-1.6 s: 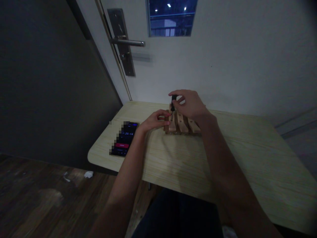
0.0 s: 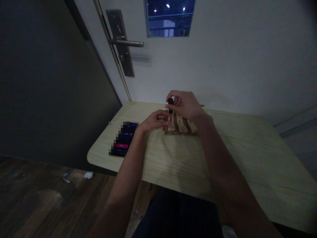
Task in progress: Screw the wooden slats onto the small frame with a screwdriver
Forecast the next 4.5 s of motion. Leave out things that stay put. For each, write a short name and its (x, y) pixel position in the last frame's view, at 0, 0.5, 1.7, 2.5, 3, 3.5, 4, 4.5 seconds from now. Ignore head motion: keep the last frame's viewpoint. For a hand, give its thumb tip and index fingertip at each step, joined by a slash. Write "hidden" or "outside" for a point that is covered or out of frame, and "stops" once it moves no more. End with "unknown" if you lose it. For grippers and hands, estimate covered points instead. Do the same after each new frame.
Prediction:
right hand: (166, 108)/(167, 104) (165, 105)/(171, 110) (170, 100)/(166, 106) (164, 106)/(172, 104) (168, 103)/(165, 103) (167, 105)/(171, 101) (174, 104)/(165, 99) (169, 105)/(174, 102)

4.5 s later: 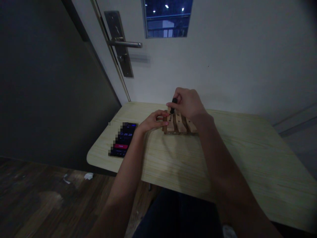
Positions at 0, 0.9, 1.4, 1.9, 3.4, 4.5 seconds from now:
right hand: (168, 106)/(173, 103) (175, 103)/(167, 94) (167, 104)/(173, 102) (172, 105)/(167, 101) (172, 103)/(165, 103) (171, 104)/(163, 102)

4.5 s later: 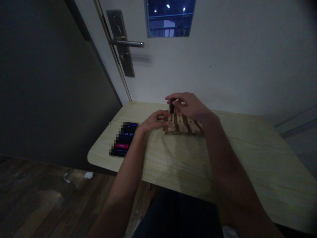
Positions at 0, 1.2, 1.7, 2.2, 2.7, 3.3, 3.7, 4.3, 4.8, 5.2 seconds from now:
right hand: (173, 104)/(164, 102) (168, 107)/(174, 106) (170, 107)/(166, 106) (167, 106)/(177, 105) (172, 108)/(167, 102) (168, 106)/(173, 104) (172, 106)/(167, 102) (169, 109)/(170, 103) (169, 109)/(172, 106) (166, 109)/(172, 107)

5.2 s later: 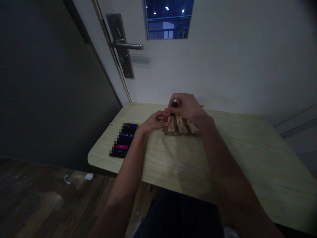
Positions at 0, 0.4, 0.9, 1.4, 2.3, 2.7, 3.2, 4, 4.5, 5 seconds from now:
right hand: (165, 110)/(171, 108) (171, 107)/(168, 103) (170, 106)/(170, 99) (174, 107)/(167, 102) (173, 110)/(164, 105) (169, 107)/(172, 106) (172, 110)/(171, 108) (171, 106)/(167, 102) (169, 103)/(176, 104) (174, 105)/(170, 101)

